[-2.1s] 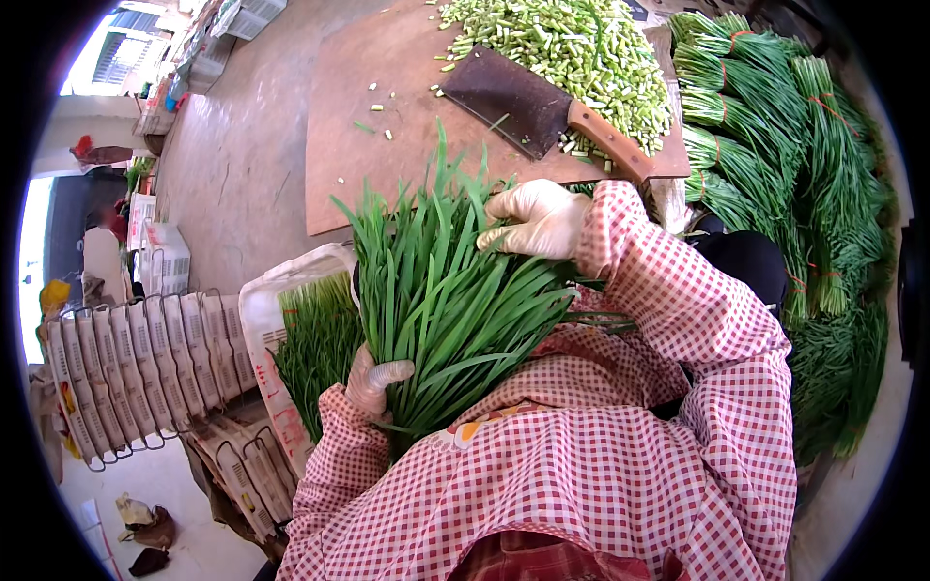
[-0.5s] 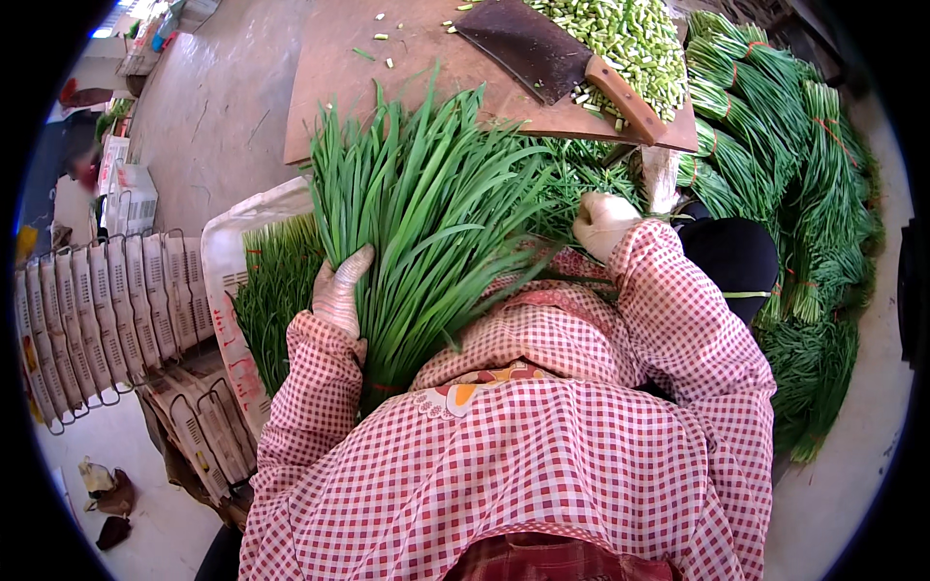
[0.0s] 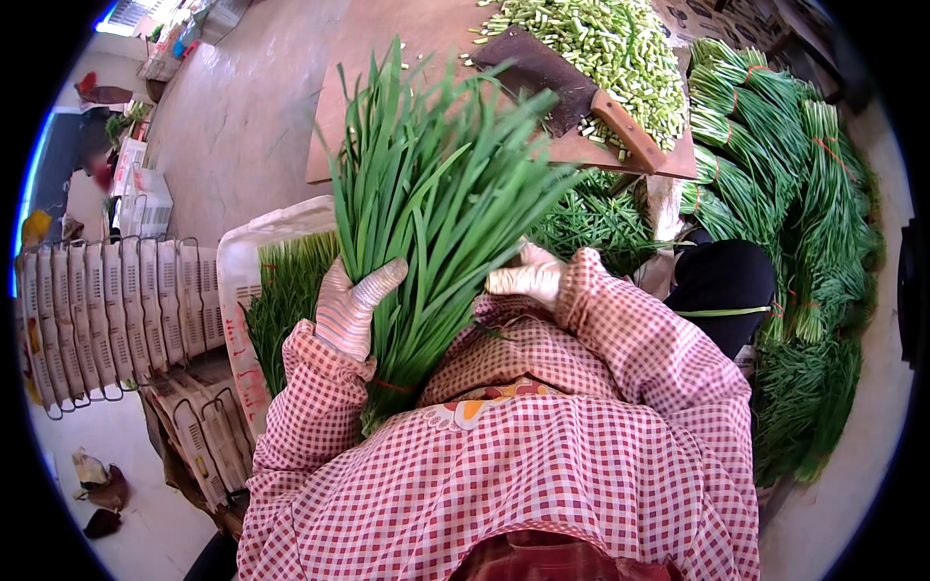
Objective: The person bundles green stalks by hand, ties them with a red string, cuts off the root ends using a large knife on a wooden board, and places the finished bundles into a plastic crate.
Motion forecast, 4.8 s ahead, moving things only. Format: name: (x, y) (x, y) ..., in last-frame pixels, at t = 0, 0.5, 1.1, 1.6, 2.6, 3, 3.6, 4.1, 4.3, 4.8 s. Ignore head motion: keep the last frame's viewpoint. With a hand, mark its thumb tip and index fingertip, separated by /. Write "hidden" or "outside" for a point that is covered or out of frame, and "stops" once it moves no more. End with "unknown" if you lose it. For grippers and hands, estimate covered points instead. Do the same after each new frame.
bundle of green chives tied with red string: (424, 232) (443, 241) (424, 246) (413, 260) (418, 267) (434, 249) (437, 254) (435, 240) stops
left hand: (404, 264)/(393, 232) (417, 287)/(355, 204) (386, 260)/(370, 213) (347, 275)/(355, 233) (353, 246)/(344, 229) (439, 314)/(433, 299) (429, 309)/(401, 276) (442, 318)/(420, 278) stops
right hand: (478, 291)/(472, 234) (493, 284)/(473, 252) (479, 249)/(476, 224) (533, 251)/(494, 243) (565, 257)/(572, 214) (563, 257)/(569, 216) (569, 254)/(574, 221) (488, 282)/(483, 271) (475, 287)/(475, 271) (458, 291)/(463, 267)

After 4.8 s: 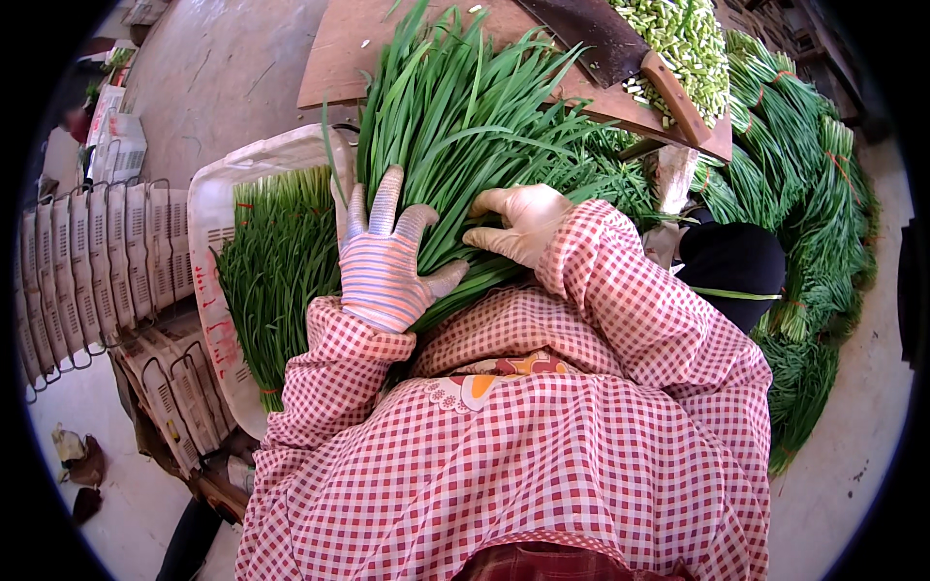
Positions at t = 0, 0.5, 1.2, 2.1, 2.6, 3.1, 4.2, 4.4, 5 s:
bundle of green chives tied with red string: (443, 177) (445, 174) (444, 166) (449, 151) (456, 149) (460, 147) (459, 180) (443, 185) (410, 160)
left hand: (447, 268)/(425, 216) (452, 269)/(433, 211) (454, 270)/(438, 209) (451, 279)/(442, 174) (464, 281)/(433, 181) (459, 278)/(432, 179) (428, 250)/(381, 157) (409, 230)/(342, 153) (377, 195)/(316, 109)
right hand: (471, 241)/(475, 214) (475, 252)/(483, 229) (468, 250)/(459, 240) (441, 270)/(439, 256) (448, 274)/(441, 256) (428, 276)/(426, 262) (510, 281)/(492, 233) (495, 273)/(470, 220) (530, 169)/(525, 147)

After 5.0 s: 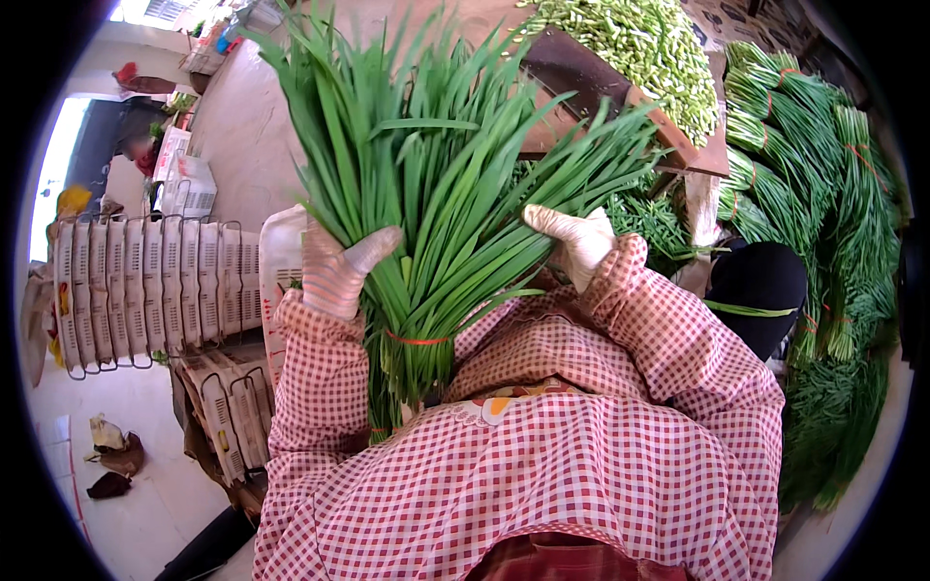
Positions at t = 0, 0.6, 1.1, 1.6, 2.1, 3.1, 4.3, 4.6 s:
bundle of green chives tied with red string: (429, 211) (465, 174) (470, 177) (477, 177) (475, 194) (497, 159) (431, 189) (389, 167)
left hand: (401, 236)/(358, 174) (469, 203)/(417, 148) (467, 200)/(417, 154) (478, 199)/(428, 153) (454, 209)/(410, 169) (409, 121)/(412, 123) (363, 173)/(444, 151) (345, 150)/(391, 122)
right hand: (526, 210)/(526, 193) (487, 233)/(481, 213) (467, 269)/(475, 248) (477, 272)/(480, 252) (668, 185)/(675, 190) (540, 212)/(513, 203) (475, 221)/(465, 169) (494, 135)/(448, 111)

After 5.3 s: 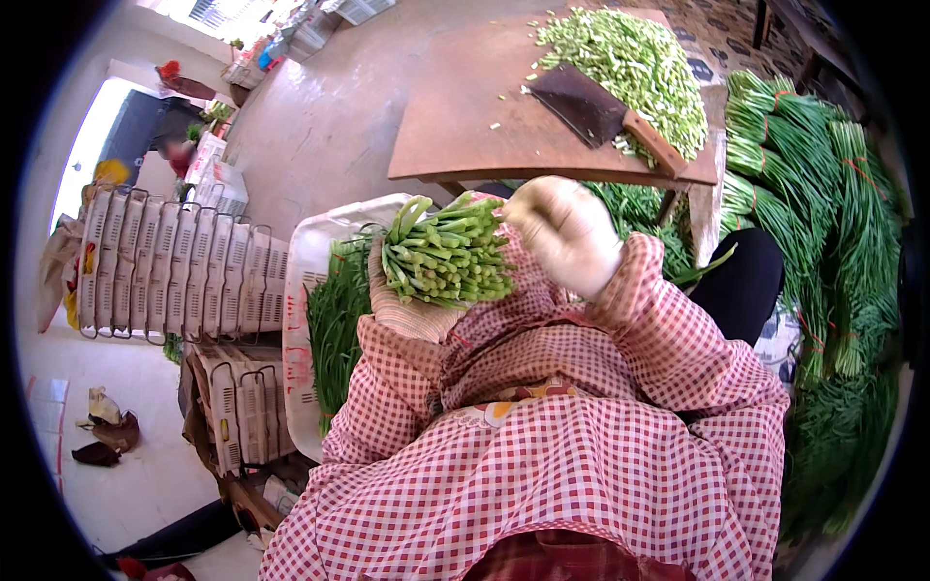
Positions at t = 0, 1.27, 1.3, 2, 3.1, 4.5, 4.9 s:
bundle of green chives tied with red string: (429, 254) (465, 252) (465, 252) (457, 245) (449, 241) (440, 241) (514, 140)
left hand: (377, 233)/(428, 201) (438, 229)/(488, 224) (438, 229)/(487, 225) (438, 218)/(488, 216) (441, 220)/(486, 218) (439, 236)/(466, 232) (511, 188)/(516, 174)
right hand: (517, 213)/(519, 209) (543, 259)/(540, 250) (542, 257)/(541, 249) (761, 240)/(759, 230) (521, 254)/(527, 236) (518, 288)/(539, 194) (525, 218)/(537, 189)

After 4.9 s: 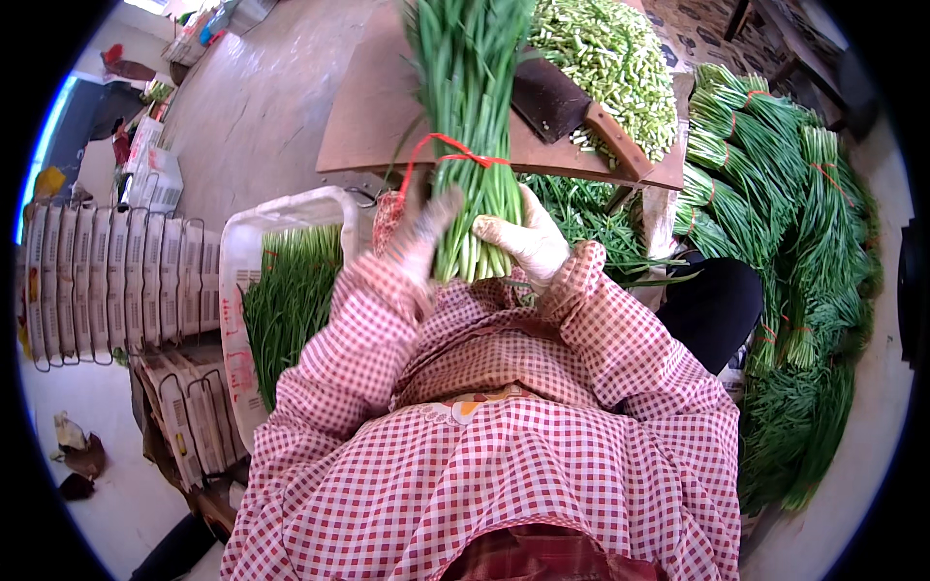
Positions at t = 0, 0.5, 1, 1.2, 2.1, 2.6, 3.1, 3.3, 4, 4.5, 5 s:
bundle of green chives tied with red string: (469, 131) (487, 131) (469, 124) (455, 150) (477, 153) (486, 141) (488, 128) (484, 120) (500, 89) (476, 93) (466, 94)
left hand: (466, 194)/(468, 167) (509, 256)/(500, 207) (473, 206)/(506, 202) (453, 199)/(476, 177) (421, 152)/(476, 145) (491, 197)/(513, 191) (501, 160)/(525, 167) (460, 108)/(507, 114) (426, 58)/(500, 54) (407, 77)/(481, 61) (466, 217)/(491, 185)
right hand: (478, 222)/(490, 184) (503, 211)/(505, 188) (471, 239)/(501, 183) (495, 278)/(529, 196) (511, 258)/(496, 204) (496, 185)/(504, 183) (497, 187)/(541, 148) (531, 118)/(513, 108) (531, 153)/(538, 116) (566, 163)/(568, 140) (512, 217)/(505, 169)

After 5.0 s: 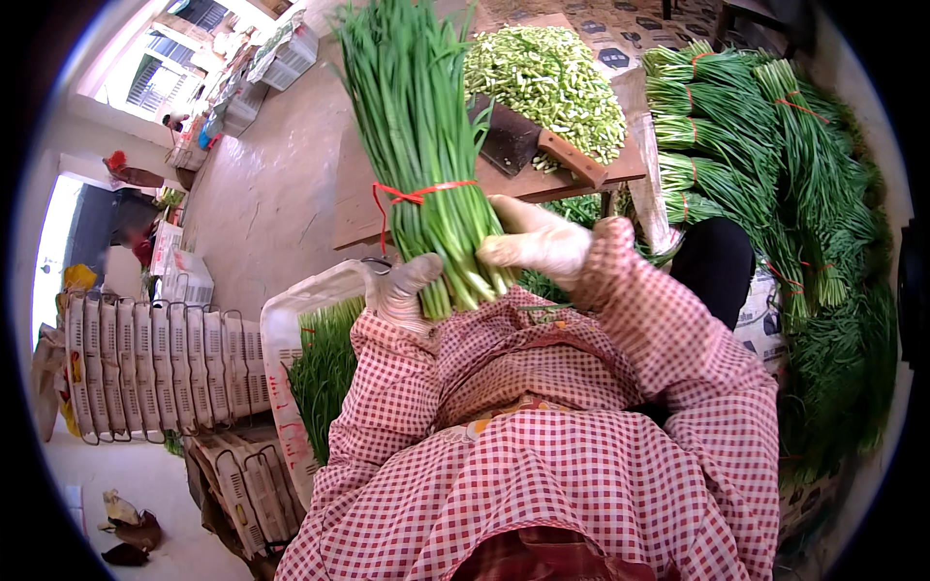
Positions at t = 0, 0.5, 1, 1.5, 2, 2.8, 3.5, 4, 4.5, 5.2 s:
bundle of green chives tied with red string: (421, 157) (476, 125) (461, 198) (508, 261) (499, 254) (492, 255) (433, 321) (411, 340) (420, 346) (410, 315)
left hand: (445, 255)/(467, 226) (512, 310)/(478, 221) (402, 347)/(355, 288) (433, 367)/(398, 324) (427, 374)/(391, 329) (421, 373)/(386, 325) (314, 361)/(306, 327) (319, 346)/(319, 336) (337, 351)/(327, 332) (272, 296)/(280, 267)
right hand: (477, 244)/(475, 209) (504, 248)/(495, 206) (566, 170)/(495, 169) (703, 147)/(688, 148) (565, 197)/(563, 192) (568, 273)/(556, 267) (640, 189)/(631, 184) (606, 228)/(601, 229) (539, 279)/(539, 256) (481, 196)/(477, 174)

